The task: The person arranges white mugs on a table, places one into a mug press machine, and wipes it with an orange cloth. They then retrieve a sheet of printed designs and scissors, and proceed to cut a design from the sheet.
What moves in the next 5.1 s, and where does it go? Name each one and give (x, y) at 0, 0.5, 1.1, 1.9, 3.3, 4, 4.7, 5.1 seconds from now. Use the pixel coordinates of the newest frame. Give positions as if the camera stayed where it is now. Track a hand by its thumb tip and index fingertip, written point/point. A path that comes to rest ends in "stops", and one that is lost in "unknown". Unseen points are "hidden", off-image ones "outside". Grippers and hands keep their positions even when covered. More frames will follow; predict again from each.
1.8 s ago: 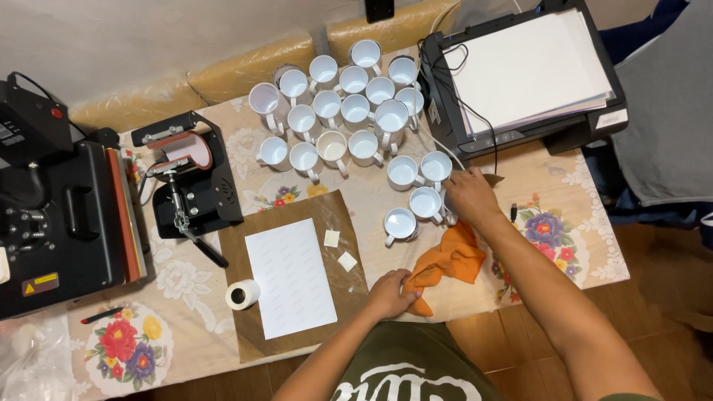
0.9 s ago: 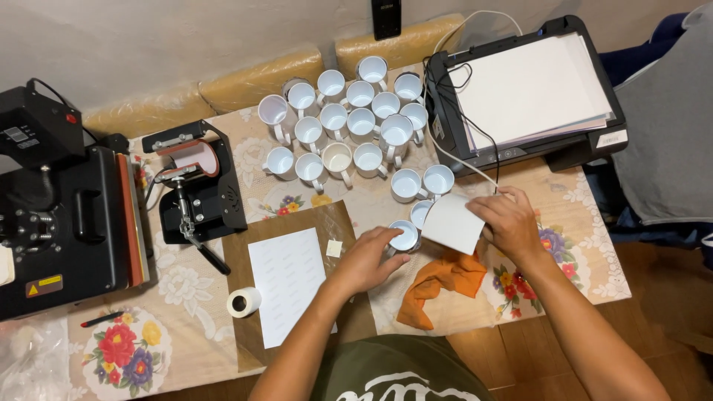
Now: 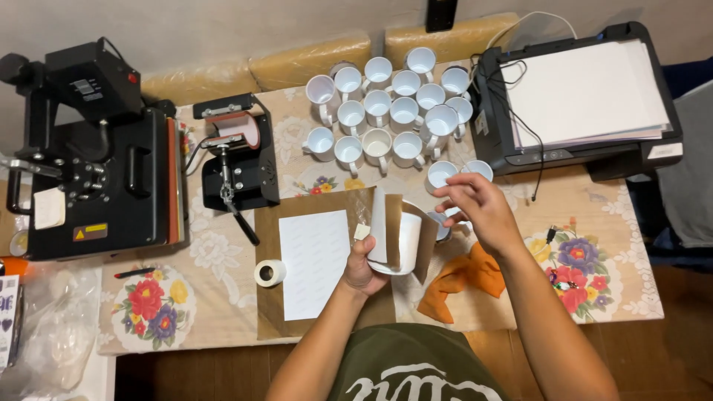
white mug: (403, 241) (374, 239) (330, 264) (308, 258) (335, 255) (355, 244) (339, 239) (323, 254)
white and brown wrap sheet: (389, 231) (357, 240) (299, 269) (279, 278) (313, 270) (340, 253) (321, 250) (310, 259)
left hand: (373, 239)/(396, 221) (353, 255)/(365, 222) (302, 289)/(320, 249) (289, 276)/(303, 241) (326, 265)/(333, 228) (357, 265)/(345, 219) (312, 266)/(289, 224) (160, 138)/(119, 121)
right hand: (451, 190)/(448, 181) (386, 268)/(392, 262) (318, 311)/(328, 297) (283, 305)/(289, 286) (323, 286)/(342, 282) (345, 278)/(372, 273) (326, 265)/(349, 260) (305, 272)/(329, 275)

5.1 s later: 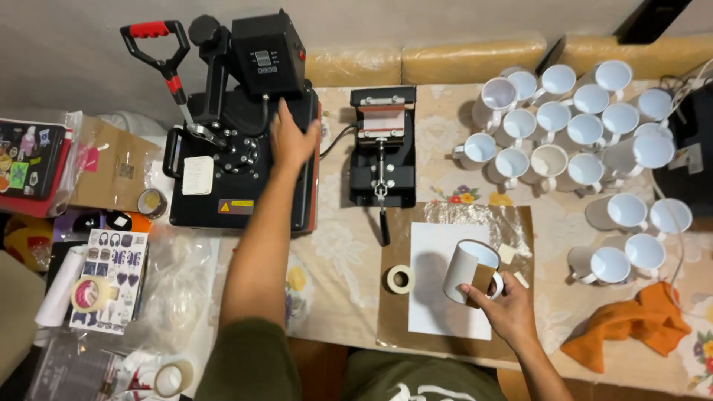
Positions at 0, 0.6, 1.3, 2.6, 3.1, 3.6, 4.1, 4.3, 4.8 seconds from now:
white mug: (474, 270) (455, 255) (449, 164) (439, 138) (438, 147) (442, 150) (437, 141) (433, 137) (426, 130)
white and brown wrap sheet: (470, 275) (450, 260) (445, 170) (436, 143) (435, 152) (440, 156) (434, 146) (430, 142) (422, 133)
left hand: (317, 120)/(281, 97) (310, 99)/(276, 68) (382, 219)/(372, 202) (396, 229)/(385, 227) stops
right hand: (465, 288)/(493, 296) (445, 272)/(470, 283) (443, 182)/(469, 175) (442, 159)/(453, 141) (439, 169)/(454, 150) (443, 172)/(456, 152) (438, 161)/(452, 139) (436, 157)/(448, 135) (435, 143)/(440, 127)

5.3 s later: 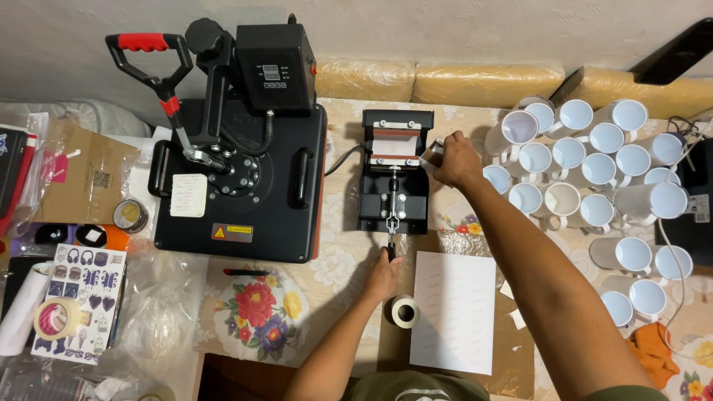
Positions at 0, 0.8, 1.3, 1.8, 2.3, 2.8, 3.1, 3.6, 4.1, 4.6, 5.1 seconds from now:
white mug: (432, 155) (419, 146) (408, 146) (403, 145) (397, 146) (392, 146) (392, 146) (389, 146) (391, 144) (399, 143) (399, 143)
white and brown wrap sheet: (429, 158) (412, 146) (398, 146) (393, 146) (386, 145) (383, 146) (384, 147) (383, 147) (388, 150) (407, 155) (407, 155)
black mug press lever: (391, 253) (391, 252) (391, 252) (392, 253) (392, 254) (391, 254) (392, 254) (392, 255) (394, 264) (397, 174) (395, 166)
left hand: (403, 258)/(392, 254) (408, 259)/(394, 253) (407, 259)/(394, 257) (406, 259)/(394, 259) (404, 259)/(393, 259) (406, 260)/(396, 262) (405, 260)/(396, 263) (403, 260)/(395, 260) (407, 282)/(395, 254) (411, 177)/(397, 161) (406, 160)/(395, 152)
right hand: (441, 172)/(446, 153) (431, 169)/(432, 149) (428, 163)/(418, 150) (422, 157)/(410, 146) (412, 155)/(404, 139) (405, 154)/(395, 143) (404, 152)/(398, 148) (392, 152)/(394, 147) (402, 144)/(394, 122) (450, 237)/(451, 231) (442, 306)/(441, 296)

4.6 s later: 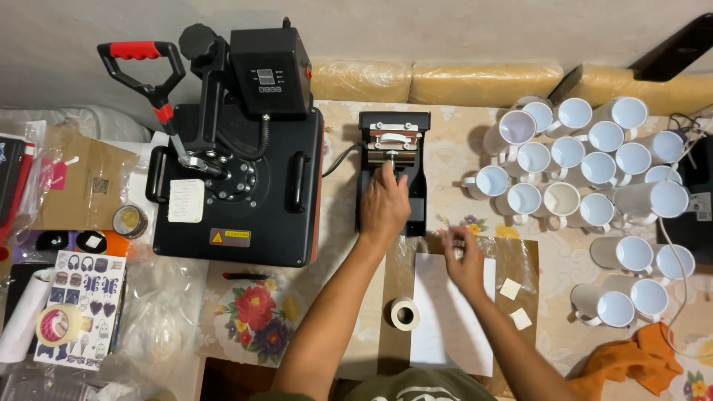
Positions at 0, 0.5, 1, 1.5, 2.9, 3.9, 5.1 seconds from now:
orange cloth: (632, 359) (632, 359) (632, 359) (632, 359) (632, 359) (669, 371) (642, 368)
tall white tape roll: (404, 314) (404, 314) (404, 314) (404, 314) (451, 286) (460, 231) (345, 305)
left hand: (405, 179)/(390, 163) (400, 161)/(388, 153) (396, 160)/(381, 149) (395, 219)/(383, 204) (464, 298)/(441, 269) (471, 242)/(453, 217) (362, 313)/(334, 295)
right hand: (446, 238)/(446, 232) (439, 306)/(438, 297) (447, 331)/(444, 325) (473, 346)/(472, 337) (520, 337)/(520, 326) (613, 384)/(613, 355) (589, 367)/(600, 371)

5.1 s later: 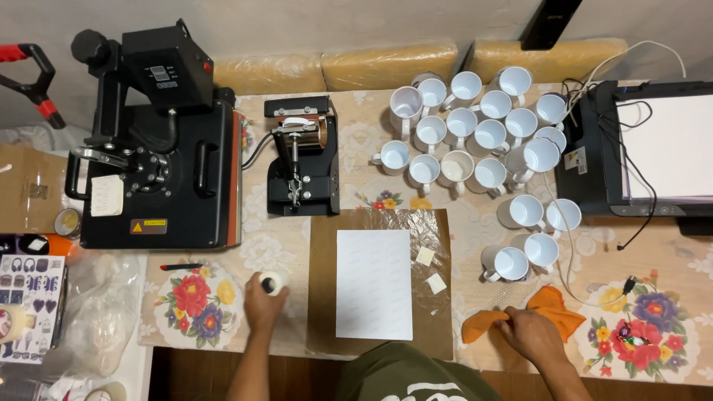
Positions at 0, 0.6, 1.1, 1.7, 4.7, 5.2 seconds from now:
orange cloth: (535, 315) (535, 317) (534, 316) (536, 318) (481, 311) hidden
tall white tape roll: (271, 283) (246, 273) (250, 273) (404, 252) (436, 220) (436, 220)
left hand: (287, 289)/(261, 275) (262, 274)/(234, 267) (268, 272)/(238, 266) (412, 266)/(399, 236) outside outside
right hand: (500, 322)/(512, 326) (499, 330)/(501, 320) (490, 332)/(500, 325) (457, 332)/(461, 303) (372, 364)/(364, 337) outside

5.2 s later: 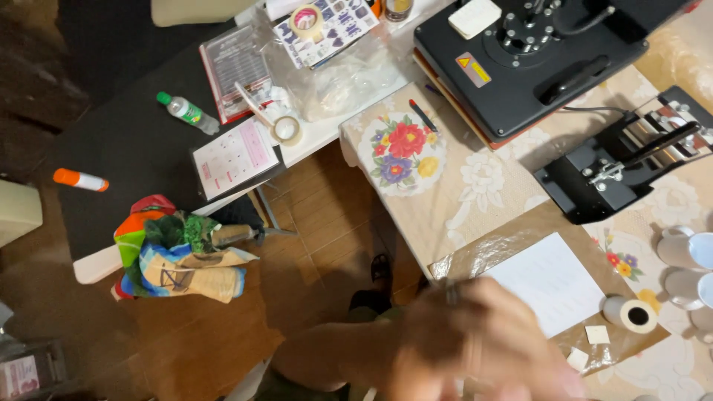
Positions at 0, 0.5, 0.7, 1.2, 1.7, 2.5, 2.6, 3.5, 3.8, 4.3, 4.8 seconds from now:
white paper roll: (287, 4) (287, 4) (287, 4) (287, 4) (287, 4) (287, 4) (287, 4) (316, 1) outside (244, 48) (245, 48)
left hand: (344, 325)/(351, 309) (389, 201)/(395, 190) (356, 161)/(358, 157) (314, 79)/(309, 80) (309, 50)/(296, 61) (302, 67)/(300, 78) (302, 69)/(300, 80) (304, 17)/outside (299, 4)/outside (257, 44)/(243, 49) (257, 38)/(236, 36)
right hand: (500, 327)/(511, 344) (426, 279)/(433, 259) (401, 236)/(412, 224) (380, 216)/(390, 209) (384, 186)/(392, 178) (367, 42)/(384, 45) (366, 45)/(385, 47) (349, 59)/(353, 64) (352, 58)/(355, 63) (355, 55)/(359, 60) (349, 50)/(354, 56)

